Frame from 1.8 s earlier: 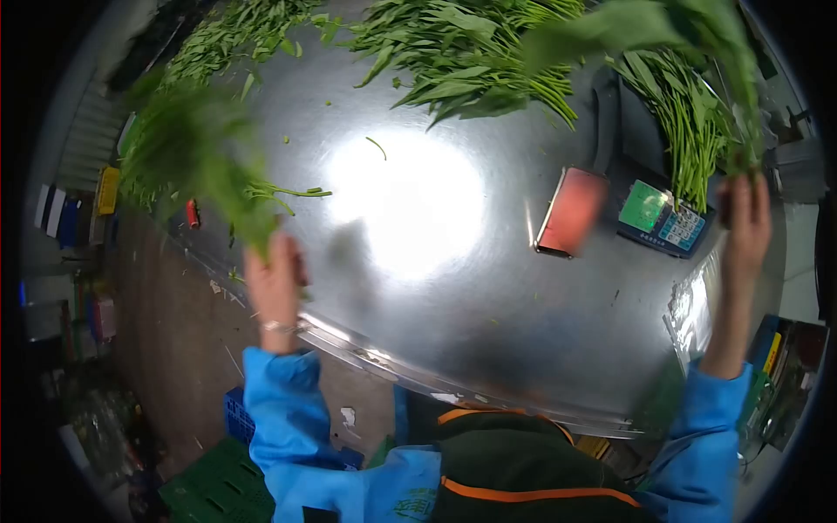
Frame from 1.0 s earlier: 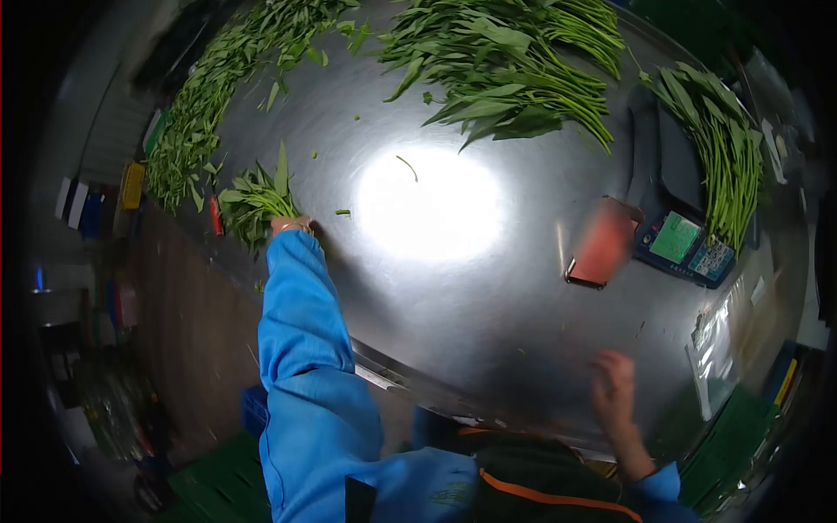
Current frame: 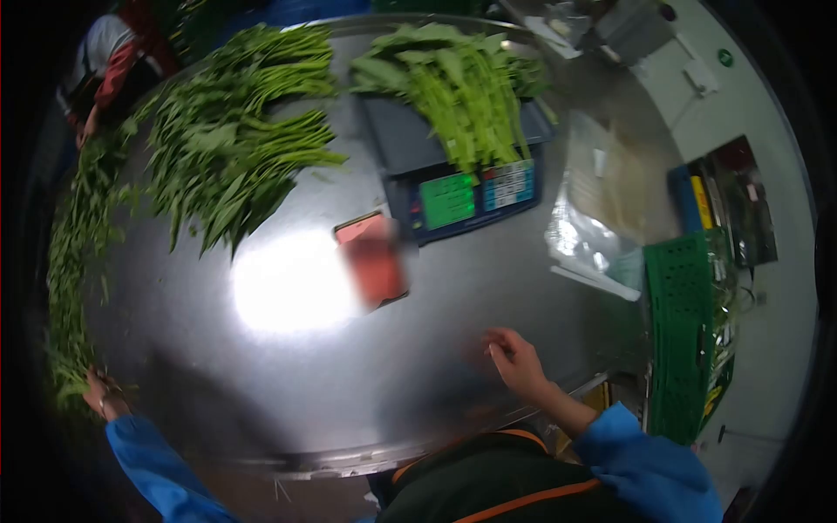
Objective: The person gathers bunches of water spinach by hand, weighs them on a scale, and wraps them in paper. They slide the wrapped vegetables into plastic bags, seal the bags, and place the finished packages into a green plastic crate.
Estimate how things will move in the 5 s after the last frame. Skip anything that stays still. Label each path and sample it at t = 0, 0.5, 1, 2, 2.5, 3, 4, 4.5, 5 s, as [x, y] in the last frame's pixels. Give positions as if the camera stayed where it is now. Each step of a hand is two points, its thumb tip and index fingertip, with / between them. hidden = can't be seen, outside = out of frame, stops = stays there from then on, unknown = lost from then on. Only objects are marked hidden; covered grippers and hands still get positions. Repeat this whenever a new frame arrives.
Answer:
small bunch of water spinach: [76, 366] [184, 341] stops
large bunch of water spinach: [458, 92] [458, 92] [458, 92] [458, 92] [458, 92] [460, 97] [691, 176] [587, 262] [569, 298]
translucent beige wrapping sheet: [617, 186] [633, 179] [633, 195] [581, 276] [581, 276] [581, 276] [581, 276] [581, 276] [538, 313]
left hand: [88, 364]/[93, 369] [260, 340]/[236, 315] [537, 129]/[517, 128] [192, 328]/[240, 332] [430, 82]/[416, 109] [463, 89]/[461, 115] [690, 236]/[676, 210] [563, 323]/[537, 294] [516, 272]/[516, 256]
right hand: [491, 350]/[485, 338] [597, 200]/[629, 196] [632, 271]/[628, 238] [637, 180]/[632, 164] [521, 158]/[523, 149] [517, 119]/[516, 120] [695, 220]/[679, 212] [619, 307]/[614, 299] [585, 361]/[574, 374]

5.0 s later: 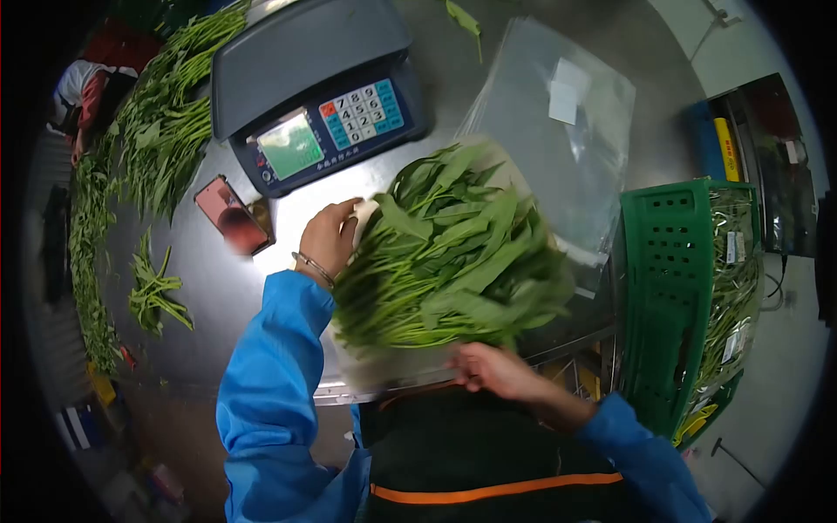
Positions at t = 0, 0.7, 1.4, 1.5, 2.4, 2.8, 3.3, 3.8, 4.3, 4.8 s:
large bunch of water spinach: [447, 255] [443, 248] [408, 261] [408, 261] [387, 292] [374, 306] [601, 385] [498, 411] [496, 371] [499, 366]
translucent beige wrapping sheet: [438, 268] [405, 273] [405, 273] [405, 273] [437, 284] [431, 275] [623, 359] [520, 385] [529, 346] [535, 349]
clear plastic bag: [556, 137] [556, 137] [556, 137] [556, 137] [556, 137] [556, 137] [527, 144] [520, 208] [497, 191] [497, 191]
left hand: [354, 221]/[357, 201] [418, 280]/[452, 252] [456, 373]/[483, 351] [410, 395]/[431, 380] [396, 323]/[403, 310] [380, 315]/[397, 314] [475, 259]/[490, 239] [470, 280]/[477, 268] [227, 252]/[180, 256] [227, 228]/[182, 232]
right hand: [464, 344]/[448, 356] [583, 258]/[567, 258] [506, 218]/[499, 201] [508, 183]/[498, 168] [384, 286]/[363, 243] [407, 331]/[350, 284] [577, 435]/[652, 391] [487, 468]/[536, 435] [495, 424]/[539, 379] [497, 419]/[539, 376]

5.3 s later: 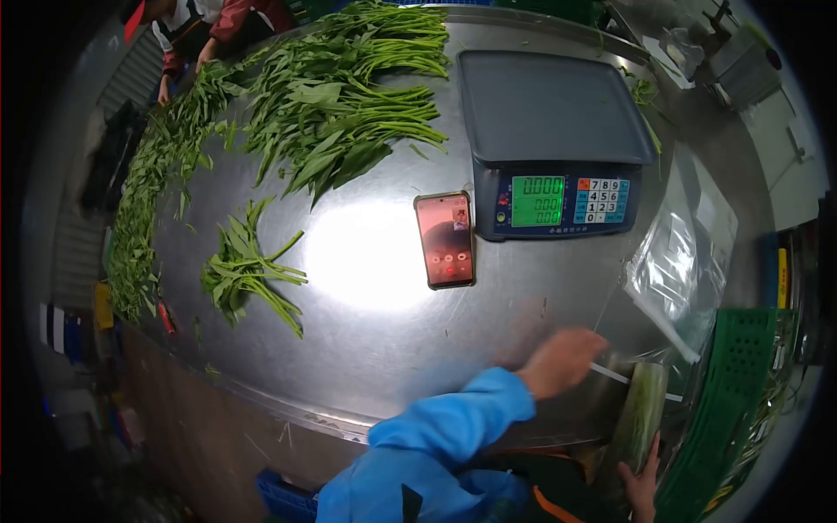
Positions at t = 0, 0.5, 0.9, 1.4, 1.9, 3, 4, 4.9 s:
large bunch of water spinach: [637, 425] [639, 445] [645, 454] [637, 431] [616, 425] [638, 400] [642, 383] [750, 357]
translucent beige wrapping sheet: [637, 425] [639, 444] [646, 454] [641, 435] [619, 428] [631, 389] [631, 384] [757, 443]
clear plastic bag: [660, 294] [660, 300] [665, 299] [673, 305] [670, 313] [676, 324] [654, 348] [732, 362]
left hand: [587, 359]/[603, 343] [617, 370]/[615, 367] [630, 357]/[632, 353] [672, 387]/[684, 380] [639, 407]/[619, 364] [618, 349]/[612, 346] [596, 393]/[590, 389] [812, 337]/[776, 371]
right hand: [622, 474]/[661, 432] [623, 494]/[664, 463] [614, 508]/[657, 479] [636, 446]/[668, 416] [634, 423]/[662, 407] [674, 392]/[683, 390] [657, 422]/[650, 420] unknown

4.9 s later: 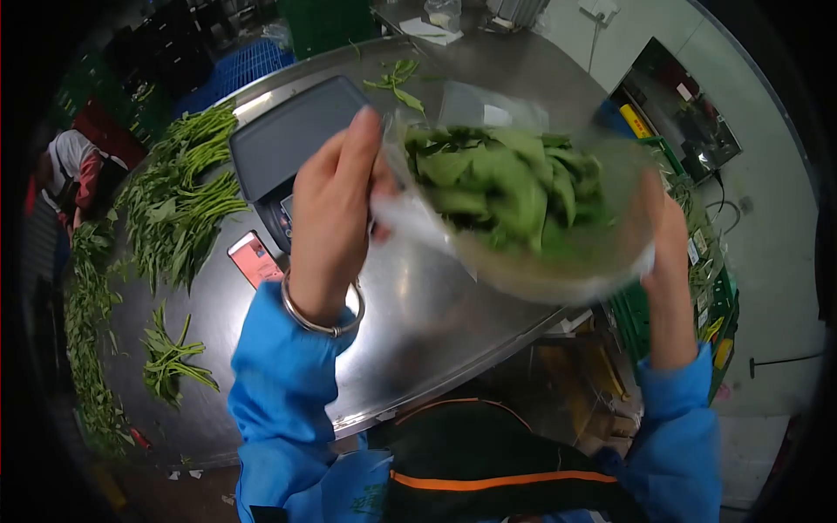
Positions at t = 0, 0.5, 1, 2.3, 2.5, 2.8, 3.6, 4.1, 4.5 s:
large bunch of water spinach: [504, 190] [481, 296] [509, 233] [465, 291] [465, 291] [465, 291] [465, 291] [465, 291] [475, 311]
translucent beige wrapping sheet: [536, 242] [552, 316] hidden hidden hidden [516, 144] stops
clear plastic bag: [504, 209] [481, 290] [519, 225] [460, 315] [465, 314] [463, 314] [460, 313] [474, 311] [489, 331]
left hand: [368, 111]/[385, 168] [418, 351]/[356, 230] [559, 219]/[572, 203] [425, 398]/[430, 403] [423, 399]/[430, 405] [420, 402]/[425, 409] [424, 421]/[427, 428] [422, 394]/[440, 388] [388, 363]/[397, 357]
right hand: [660, 174]/[643, 204] [660, 254]/[656, 245] unknown

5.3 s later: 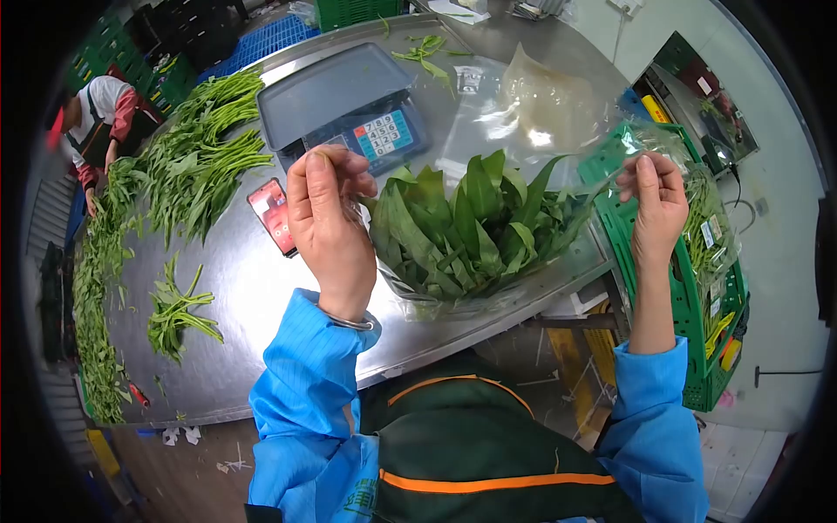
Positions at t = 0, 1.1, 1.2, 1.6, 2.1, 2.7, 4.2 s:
large bunch of water spinach: [471, 233] [514, 231] [491, 253] [483, 281] [473, 289] [495, 276] [695, 249]
clear plastic bag: [477, 233] [508, 229] [485, 248] [481, 280] [475, 289] [512, 275] [708, 244]
left hand: [312, 160]/[338, 152] [384, 255]/[402, 248] [395, 312]/[404, 310] [407, 351]/[411, 347] [400, 325]/[396, 337] [408, 283]/[413, 264] [692, 292]/[704, 290]
right hand: [643, 160]/[639, 154] [699, 257]/[687, 260] [619, 303]/[612, 302] [577, 339]/[574, 335] [547, 325]/[549, 324] [593, 317]/[594, 300] [720, 238]/[721, 234]

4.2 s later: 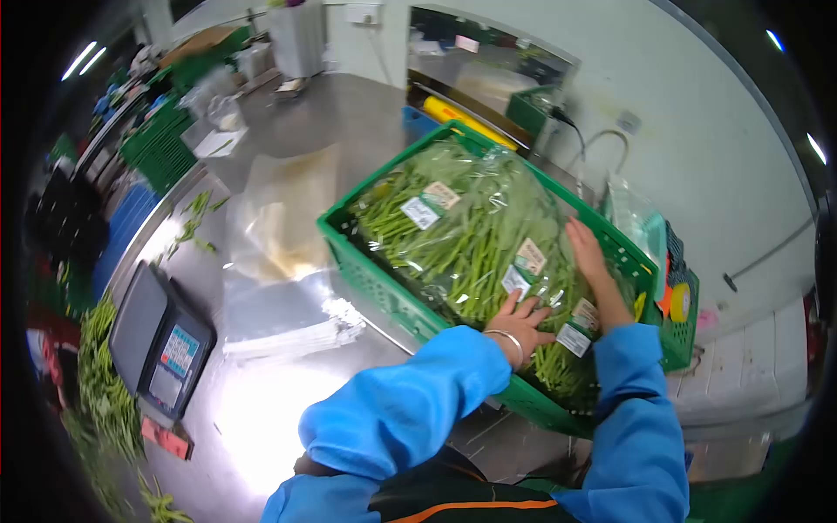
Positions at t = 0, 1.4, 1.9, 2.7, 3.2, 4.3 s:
small bunch of water spinach: [157, 503] [157, 503] [162, 513] [166, 515] stops
left hand: [527, 357]/[553, 337] outside [169, 511]/[171, 510] [172, 514]/[172, 509] [174, 516]/[174, 511] [182, 517]/[180, 511]
right hand: [569, 229]/[572, 216] [193, 517]/[184, 509] [165, 503]/[162, 496] [166, 503]/[170, 501] stops

